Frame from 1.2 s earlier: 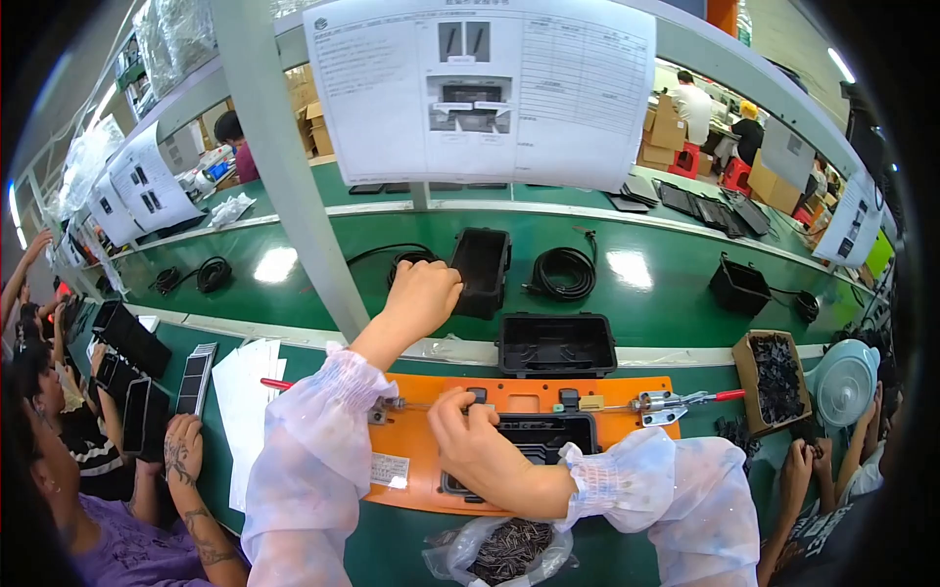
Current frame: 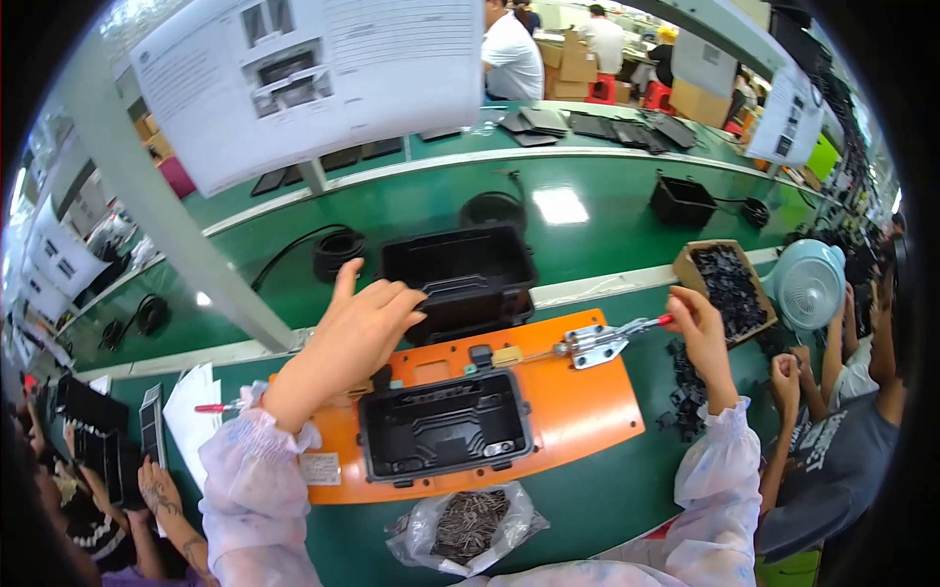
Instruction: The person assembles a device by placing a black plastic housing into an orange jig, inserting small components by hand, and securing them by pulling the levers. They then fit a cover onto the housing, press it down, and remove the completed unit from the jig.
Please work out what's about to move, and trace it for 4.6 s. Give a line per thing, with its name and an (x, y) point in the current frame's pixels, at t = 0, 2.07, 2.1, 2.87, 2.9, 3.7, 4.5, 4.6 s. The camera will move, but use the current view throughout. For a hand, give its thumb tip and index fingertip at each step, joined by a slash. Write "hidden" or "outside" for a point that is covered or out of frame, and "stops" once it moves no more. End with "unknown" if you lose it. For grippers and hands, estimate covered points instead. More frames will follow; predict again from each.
left hand: (412, 320)/(417, 301) (195, 398)/(185, 396) (191, 400)/(181, 396) (297, 394)/(298, 362) (309, 397)/(311, 365) (264, 382)/(262, 359) (237, 359)/(230, 328) (373, 334)/(380, 298)
right hand: (671, 301)/(668, 291) (426, 411)/(391, 391) (423, 410)/(391, 391) (401, 406)/(383, 390) (400, 407)/(383, 390) (556, 354)/(555, 335) (533, 446)/(524, 419) (485, 484)/(475, 449)

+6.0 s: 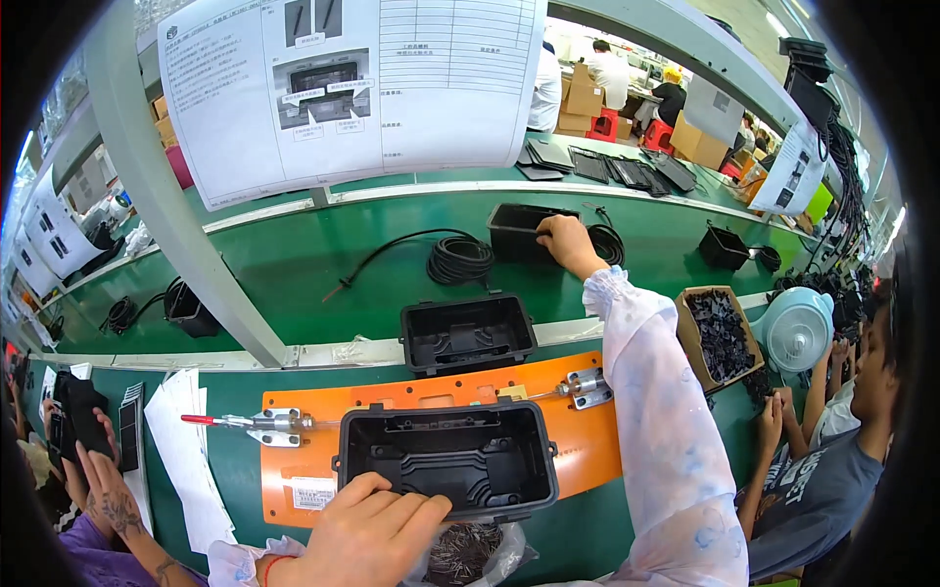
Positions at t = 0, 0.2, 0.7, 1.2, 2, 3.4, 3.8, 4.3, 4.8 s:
black plastic housing: (529, 235) (536, 247) (553, 254) (597, 256) stops
black plastic housing: (446, 459) (441, 447) (448, 438) (440, 450) (433, 454) (453, 463) stops
small black latch clip: hidden hidden hidden hidden hidden hidden (451, 361) (500, 344) (485, 389)
left hand: (412, 525)/(440, 503) (404, 508)/(433, 489) (420, 511)/(439, 481) (422, 522)/(432, 484) (365, 493)/(376, 465) (376, 447)/(388, 416) (379, 444)/(387, 414) (383, 435)/(402, 409) (414, 435)/(438, 409)
right hand: (538, 240)/(538, 230) (561, 259)/(555, 246) (591, 255)/(585, 228) (675, 412)/(681, 408) (636, 463)/(644, 449) (381, 395)/(378, 388) (458, 367)/(435, 346) (509, 354)/(488, 336) (506, 398)/(482, 393)

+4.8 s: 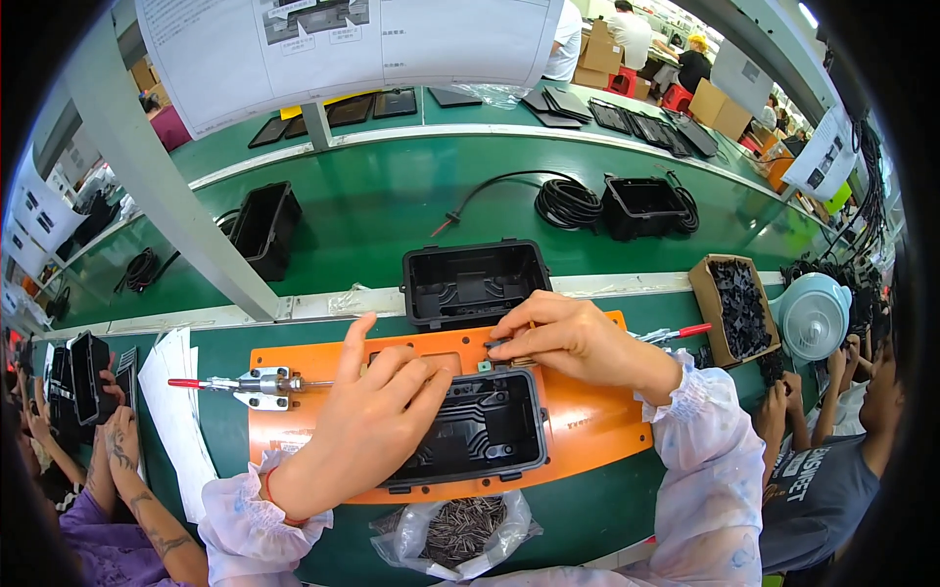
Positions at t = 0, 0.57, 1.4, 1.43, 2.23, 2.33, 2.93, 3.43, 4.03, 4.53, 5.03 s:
left hand: (416, 399)/(444, 371) (440, 397)/(459, 371) (473, 388)/(487, 365) (475, 388)/(487, 365) (474, 396)/(501, 370) (474, 393)/(504, 362) (327, 307)/(338, 284) (337, 314)/(345, 293) (370, 349)/(381, 330) (477, 399)/(496, 369) (479, 404)/(500, 367)
right hand: (519, 360)/(492, 355) (524, 359)/(501, 354) (511, 356)/(500, 352) (508, 356)/(499, 351) (519, 429)/(498, 404) (493, 546)/(463, 527) (485, 555)/(474, 548) (384, 388)/(365, 371) (522, 323)/(523, 310) (537, 372)/(525, 356) (664, 327)/(664, 304)

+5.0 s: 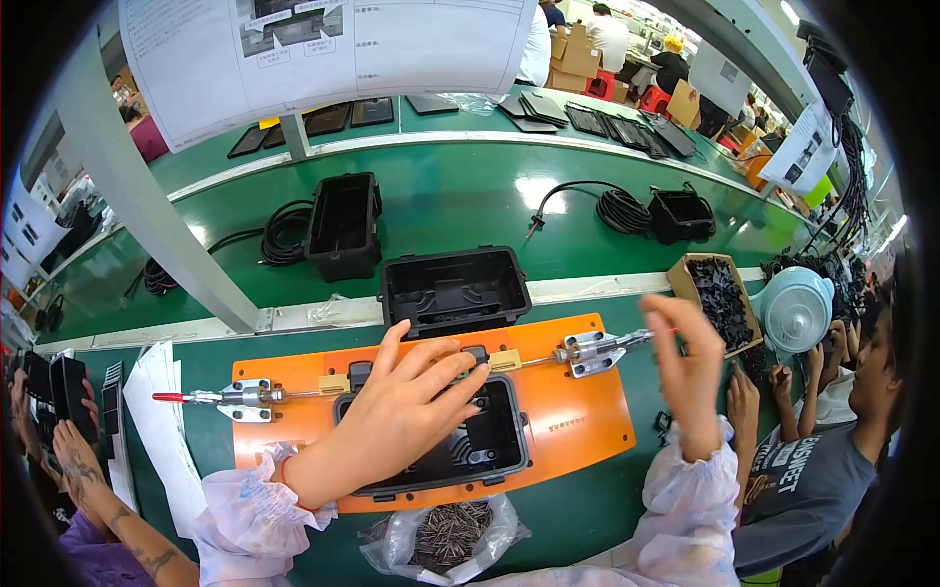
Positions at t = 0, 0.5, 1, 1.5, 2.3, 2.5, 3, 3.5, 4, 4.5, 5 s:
red-handled toggle clamp lever: (169, 396) (169, 396) (169, 396) (169, 396) (160, 377) (161, 381) (161, 381) (159, 384) (158, 382) (214, 383) (285, 381)
red-handled toggle clamp lever: (668, 330) (694, 307) (570, 346) (576, 344) (588, 340) stops
left hand: (462, 410)/(481, 373) (453, 401)/(484, 375) (469, 404)/(491, 375) (242, 355)/(204, 296) (115, 355)/(123, 321) (116, 357)/(126, 323) (113, 362)/(122, 332) (116, 363)/(127, 337) (113, 368)/(125, 339) (283, 368)/(282, 316) (298, 377)/(278, 329)
right hand: (644, 327)/(644, 305) (720, 287)/(705, 273) (566, 339)/(568, 311) (528, 370)/(510, 309) (412, 414)/(377, 384) (410, 414)/(374, 383) (410, 416)/(377, 386) (399, 422)/(374, 383) (407, 426)/(382, 382) (391, 421)/(368, 379) (395, 416)/(374, 378)

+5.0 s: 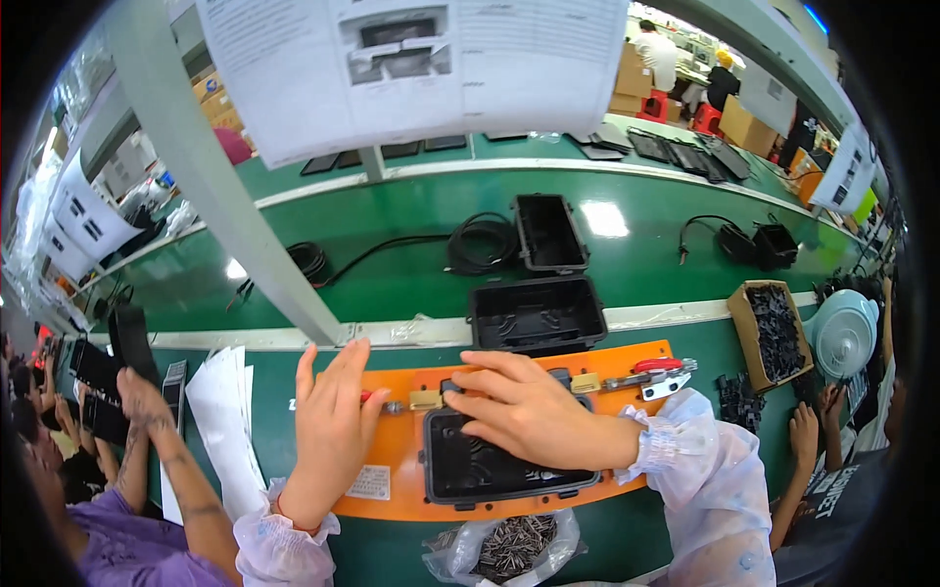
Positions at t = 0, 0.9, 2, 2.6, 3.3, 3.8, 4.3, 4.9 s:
red-handled toggle clamp lever: (367, 396) hidden (262, 391) (243, 406) stops
left hand: (379, 393)/(365, 348) (382, 392)/(372, 374) (239, 367)/(243, 349) (229, 380)/(222, 363) (445, 404)/(439, 393) (441, 404)/(445, 382) (397, 381)/(403, 369) (538, 392)/(539, 370)
right hand: (471, 433)/(454, 397) (472, 436)/(455, 396) (461, 432)/(445, 380) (456, 384)/(460, 374) (552, 517)/(546, 484) (528, 502)/(538, 464) (526, 496)/(537, 477) (517, 498)/(535, 486)

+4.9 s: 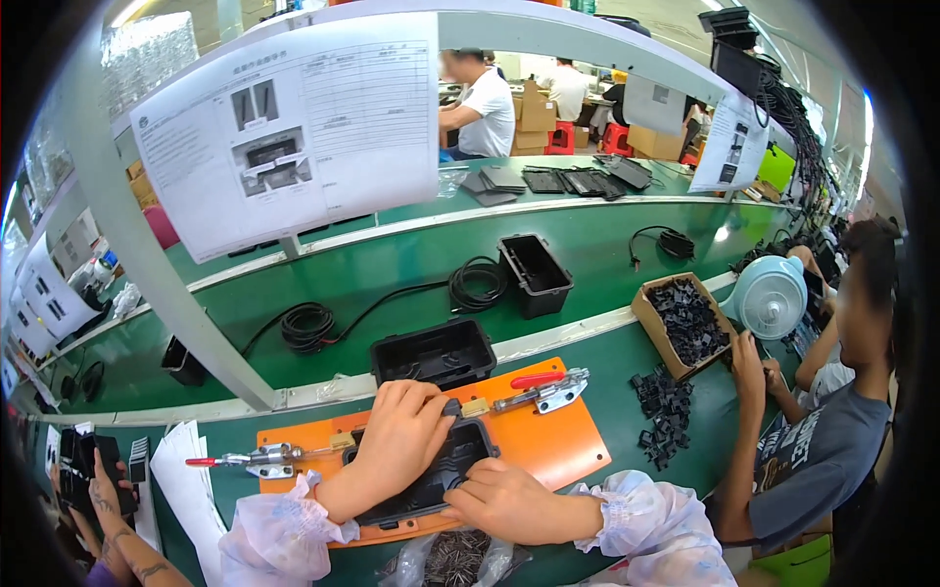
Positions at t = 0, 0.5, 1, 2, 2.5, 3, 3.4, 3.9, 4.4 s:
black plastic housing: (429, 474) (429, 474) (429, 474) (429, 474) (429, 474) (429, 474) (425, 467) (425, 494) (387, 506)
black plastic housing: (535, 273) (535, 273) (535, 273) (535, 273) (573, 265) (527, 270) (426, 339) stops
red-handled toggle clamp lever: (538, 379) (538, 379) (538, 379) (642, 350) (631, 356) stops
small black latch clip: (363, 436) (363, 436) (363, 436) (363, 436) (363, 436) (363, 436) (363, 436) (363, 420) (341, 445)
small black latch clip: (452, 406) (452, 406) (452, 406) (452, 406) (452, 406) (452, 406) (452, 406) (495, 445) (440, 461)
left hand: (446, 423)/(443, 403) (406, 385)/(404, 359) (455, 412)/(453, 408) (402, 426)/(395, 411) (424, 550)/(433, 516) (420, 536)/(422, 501) (412, 524)/(417, 499) (375, 529)/(388, 527) (352, 533)/(360, 537)
right hand: (447, 518)/(462, 505) (452, 513)/(456, 498) (452, 516)/(451, 497) (656, 324)/(639, 328) (587, 299)/(583, 287) (584, 312)/(576, 299) (505, 321)/(489, 323) (551, 325)/(522, 308) (613, 337)/(608, 319)

